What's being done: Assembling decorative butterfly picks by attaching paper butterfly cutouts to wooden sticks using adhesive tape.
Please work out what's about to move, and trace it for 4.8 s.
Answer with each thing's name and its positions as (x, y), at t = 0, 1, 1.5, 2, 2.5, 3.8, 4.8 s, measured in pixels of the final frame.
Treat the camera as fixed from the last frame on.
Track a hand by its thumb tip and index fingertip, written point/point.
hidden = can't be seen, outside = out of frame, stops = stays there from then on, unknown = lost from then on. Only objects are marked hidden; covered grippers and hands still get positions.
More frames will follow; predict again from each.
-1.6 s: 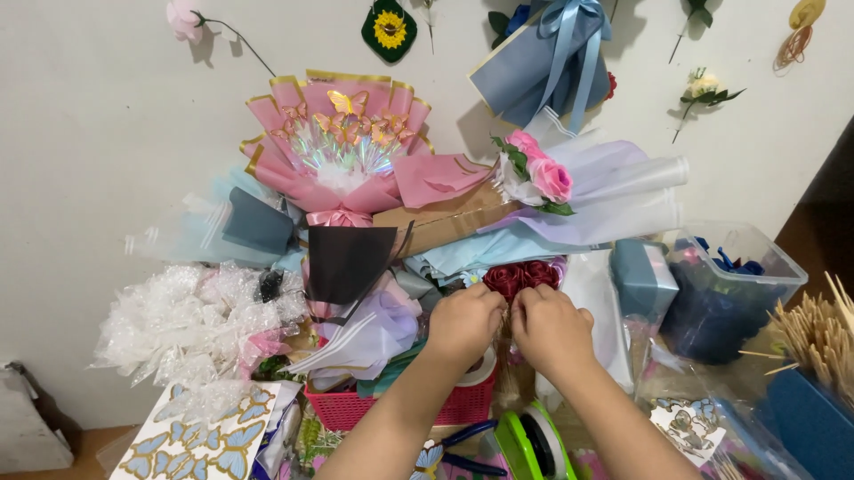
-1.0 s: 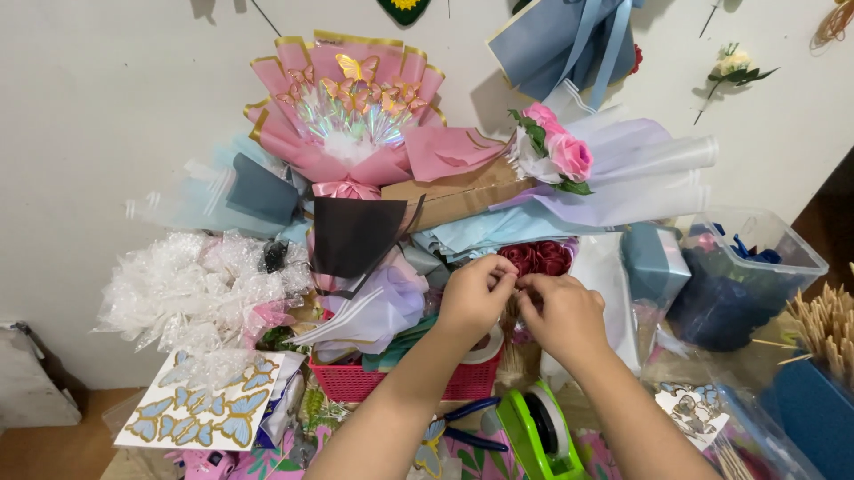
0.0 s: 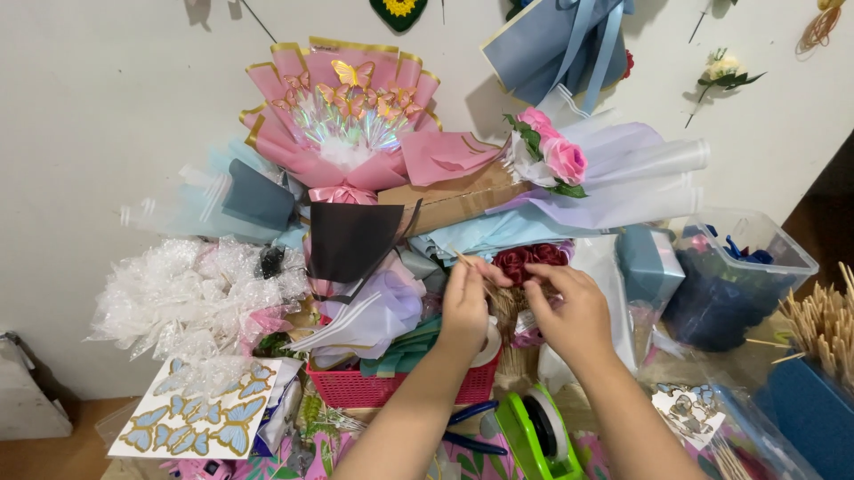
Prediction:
single wooden stick: (471, 265) (486, 317) (485, 314) (486, 316) (485, 291) (462, 439) (448, 459)
small bunch of wooden sticks: hidden hidden (500, 330) (502, 331) (553, 313) (400, 418) (397, 432)
left hand: (473, 268)/(491, 273) (496, 295)/(503, 295) (493, 287)/(498, 290) (498, 289)/(499, 294) (496, 285)/(505, 299) (416, 468)/outside (426, 471)/(415, 476)
right hand: (532, 285)/(526, 268) (522, 313)/(529, 315) (520, 305)/(524, 308) (523, 287)/(527, 294) (557, 262)/(549, 271) (486, 422)/(469, 432) (554, 414)/(514, 456)

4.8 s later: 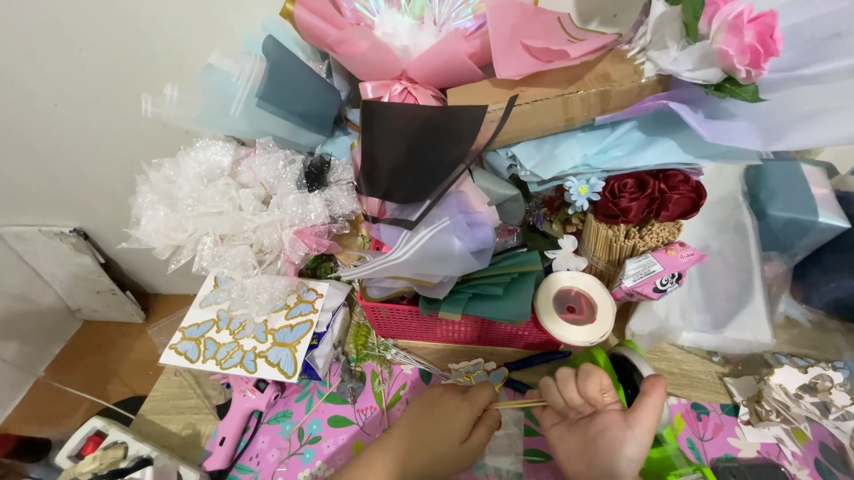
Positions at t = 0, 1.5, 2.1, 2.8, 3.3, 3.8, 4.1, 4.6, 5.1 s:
blue paper butterfly on wire: (476, 376) (476, 376) (481, 384) (470, 420) stops
blue-handled cutting pliers: (526, 367) (520, 375) (526, 367) (551, 380) (490, 407) (495, 405) (491, 405) stops
single wooden stick: (523, 403) hidden hidden (430, 409) (448, 387) (457, 388) stops
small bunch of wooden sticks: (523, 404) hidden (462, 451) stops
left hand: (496, 412)/(481, 414) (447, 415)/(442, 400) (460, 425)/(456, 417) (423, 422)/(462, 394) (447, 413)/(467, 373) (459, 406)/(473, 378) (462, 409)/(473, 370) (466, 411)/(483, 372) (466, 407)/(489, 363)
right hand: (662, 372)/(606, 411) (512, 389)/(513, 351) (517, 384)/(520, 350) (555, 397)/(538, 360) (487, 414)/(473, 397) (497, 406)/(480, 390) (494, 410)/(477, 395) (489, 410)/(473, 396) (487, 406)/(472, 388)

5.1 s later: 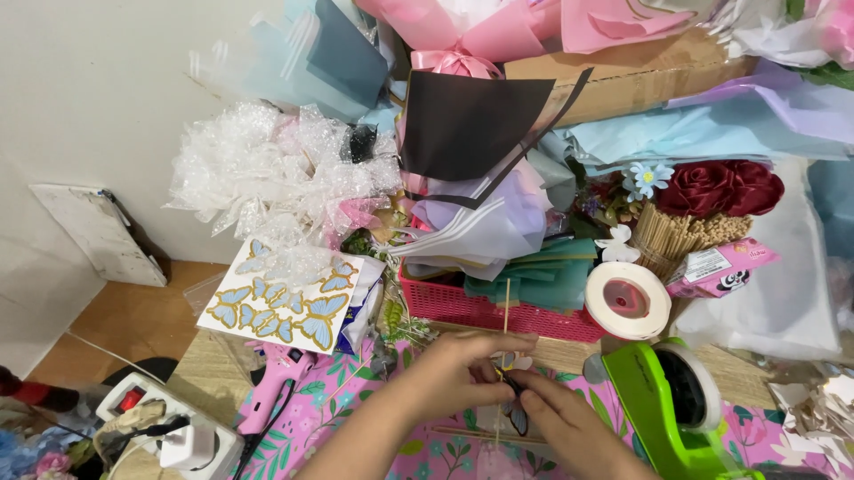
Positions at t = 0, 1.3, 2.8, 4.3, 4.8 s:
blue-handled cutting pliers: (516, 387) (535, 385) (530, 387) (538, 386) (565, 396)
single wooden stick: (503, 369) (515, 366) (516, 367) (534, 368) (545, 378)
left hand: (507, 392)/(533, 349) (515, 389)/(538, 333) (516, 393)/(539, 329) (528, 424)/(563, 359) (500, 434)/(544, 414)
right hand: (523, 392)/(504, 373) (537, 381)/(531, 409) (537, 389)/(525, 397) (532, 406)/(552, 367) (562, 365)/(544, 365)

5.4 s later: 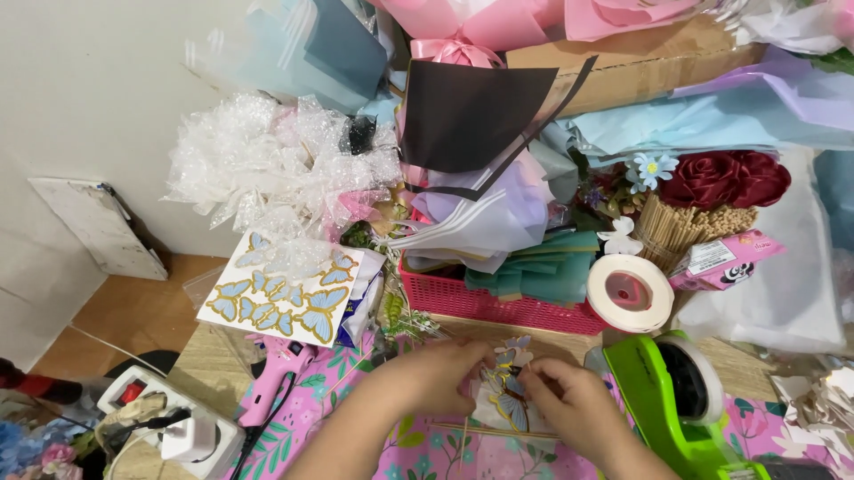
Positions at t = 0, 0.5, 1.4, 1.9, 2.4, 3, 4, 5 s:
blue paper butterfly on wire: (507, 397) (507, 397) (507, 397) (507, 397) (507, 397) (499, 387) (508, 310) (562, 285)
single wooden stick: (531, 380) (539, 371) (528, 397) (521, 413) (541, 381) (528, 414) (528, 428) (539, 425)
left hand: (463, 403)/(490, 368) (468, 361)/(477, 362) (473, 405)/(456, 394) (508, 392)/(506, 390) (491, 380)/(503, 370) (462, 370)/(462, 360) (509, 359)/(504, 360) (534, 389)/(535, 400)
right hand: (524, 377)/(522, 389) (533, 372)/(534, 382) (521, 402)/(552, 422) (522, 393)/(513, 382) (572, 356)/(563, 361) (535, 365)/(533, 381) (522, 396)/(516, 391) (544, 382)/(541, 384)

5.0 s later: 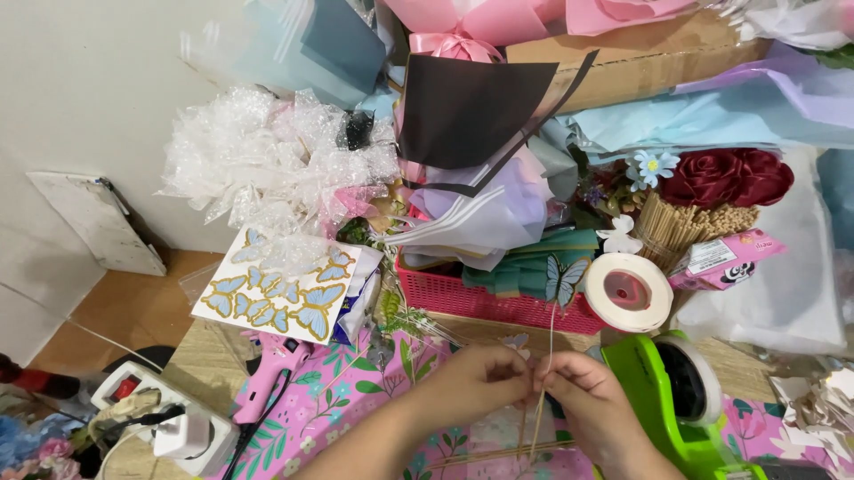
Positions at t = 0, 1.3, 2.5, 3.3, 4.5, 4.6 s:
blue paper butterfly on wire: (563, 280) (628, 316) (635, 352) (630, 334) (629, 328) (626, 322)
single wooden stick: (538, 420) (522, 429) hidden hidden (523, 428) (522, 427)
left hand: (533, 384)/(534, 395) (542, 407)/(544, 407) (545, 421)/(550, 426) (547, 406)/(544, 413) (545, 398)/(547, 401) (545, 399)/(548, 401)
right hand: (543, 377)/(541, 380) (592, 355)/(593, 349) (702, 348)/(607, 322) (714, 369)/(602, 304) (592, 358)/(592, 345) (591, 358)/(598, 350)

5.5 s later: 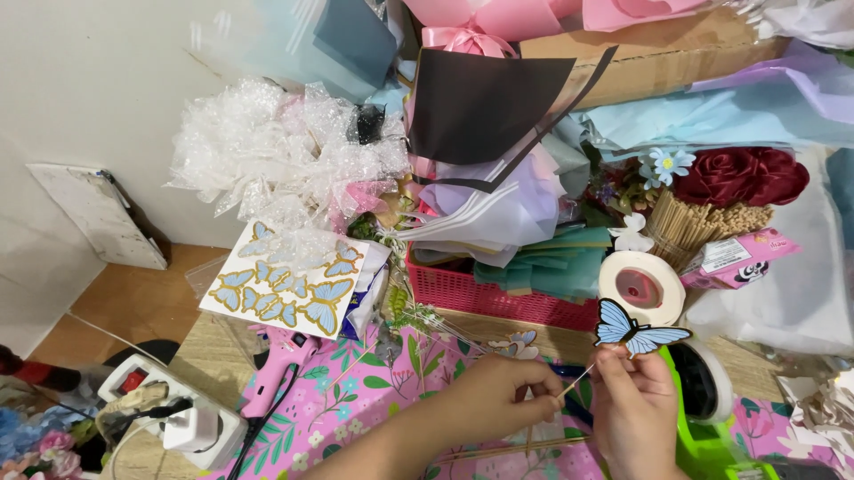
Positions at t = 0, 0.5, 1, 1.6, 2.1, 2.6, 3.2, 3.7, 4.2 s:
blue paper butterfly on wire: (634, 331) (631, 317) (647, 344) (652, 350) (630, 315) (615, 309) (617, 305) (638, 321) (686, 319)
single wooden stick: (530, 429) (530, 430) (562, 405) (563, 406) (549, 408) (546, 415) (548, 416) (552, 414) (590, 422)
left hand: (555, 404)/(558, 406) (558, 399)/(554, 405) (552, 416)/(556, 421) (553, 417)/(558, 421) (561, 401)/(557, 410) (559, 407)/(557, 410) (561, 408)/(560, 411) (563, 411)/(561, 413) (606, 416)/(606, 423)
right hand: (606, 356)/(616, 355) (686, 368)/(611, 345) (726, 363)/(600, 313) (734, 373)/(608, 317) (593, 382)/(578, 372) (580, 372)/(575, 367) (583, 370)/(577, 366) (597, 375)/(582, 378) (667, 365)/(624, 355)

